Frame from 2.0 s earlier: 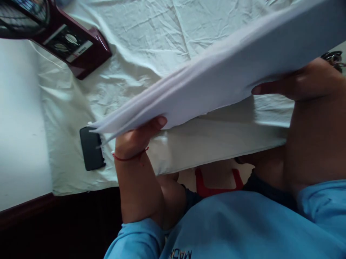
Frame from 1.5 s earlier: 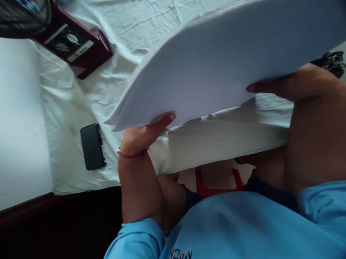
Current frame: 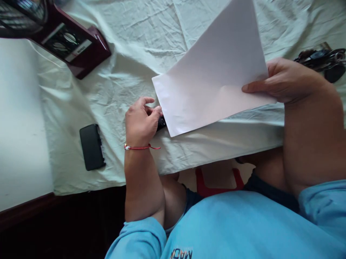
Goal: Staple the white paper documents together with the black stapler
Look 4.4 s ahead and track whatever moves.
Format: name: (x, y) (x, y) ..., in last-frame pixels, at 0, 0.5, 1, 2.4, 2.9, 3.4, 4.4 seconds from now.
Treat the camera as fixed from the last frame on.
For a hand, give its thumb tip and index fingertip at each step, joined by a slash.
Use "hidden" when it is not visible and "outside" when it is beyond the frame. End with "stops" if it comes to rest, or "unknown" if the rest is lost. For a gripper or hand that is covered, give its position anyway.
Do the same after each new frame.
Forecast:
stack of white paper documents: (216, 78) (215, 79) (214, 76) (216, 54) (213, 47) (213, 48) (210, 50)
left hand: (160, 108)/(158, 102) (154, 109)/(159, 105) (165, 106)/(168, 113) (158, 98)/(159, 108) (162, 91)/(156, 100) (162, 90)/(153, 100) (145, 84)/(148, 102)
right hand: (240, 92)/(239, 90) (239, 93)/(238, 90) (238, 91)/(238, 90) (244, 69)/(248, 56) (246, 64)/(253, 45) (245, 61)/(251, 49) (244, 65)/(252, 52)

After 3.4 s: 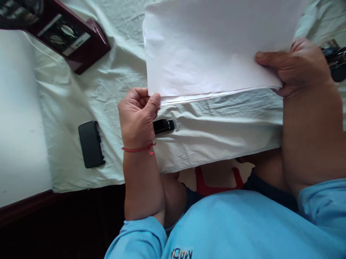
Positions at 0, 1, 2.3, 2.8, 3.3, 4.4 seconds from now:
stack of white paper documents: (217, 43) (214, 45) (216, 41) (219, 40) (219, 45) (201, 57)
left hand: (164, 87)/(154, 97) (146, 80)/(148, 99) (164, 96)/(158, 109) (173, 110)/(165, 96) (155, 89)/(152, 101) (162, 96)/(150, 86)

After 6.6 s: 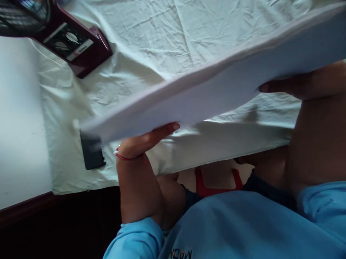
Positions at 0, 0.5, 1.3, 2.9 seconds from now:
stack of white paper documents: (219, 88) (226, 65) (224, 81) (216, 80)
left hand: (178, 123)/(171, 116) (177, 116)/(172, 113) (165, 110)/(163, 104) (154, 111)/(153, 94)

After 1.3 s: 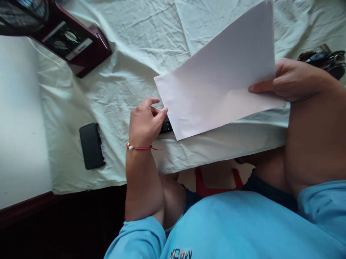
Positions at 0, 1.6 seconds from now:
stack of white paper documents: (224, 81) (216, 79)
black stapler: (165, 127) (154, 130)
left hand: (165, 110)/(163, 103) (154, 111)/(152, 93)
right hand: (248, 92)/(244, 88) (239, 91)/(237, 88)

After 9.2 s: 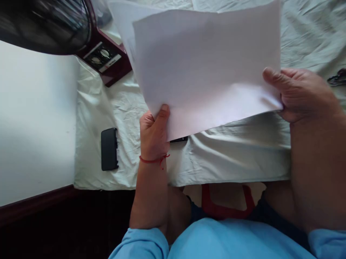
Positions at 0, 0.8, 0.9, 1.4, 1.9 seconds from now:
stack of white paper documents: (211, 68) (226, 74) (225, 70) (229, 66) (231, 73)
left hand: (169, 100)/(169, 102) (169, 102)/(166, 108) (168, 102)/(165, 110) (170, 102)/(167, 115) (166, 101)/(166, 114)

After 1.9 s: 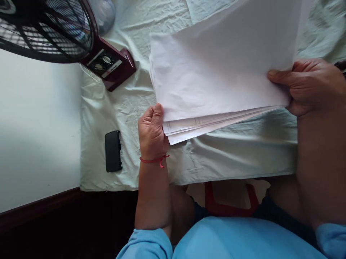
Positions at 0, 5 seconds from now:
stack of white paper documents: (226, 72) (243, 93)
left hand: (165, 101)/(166, 114) (138, 112)/(141, 114)
right hand: (264, 76)/(263, 66) (264, 103)/(263, 100)

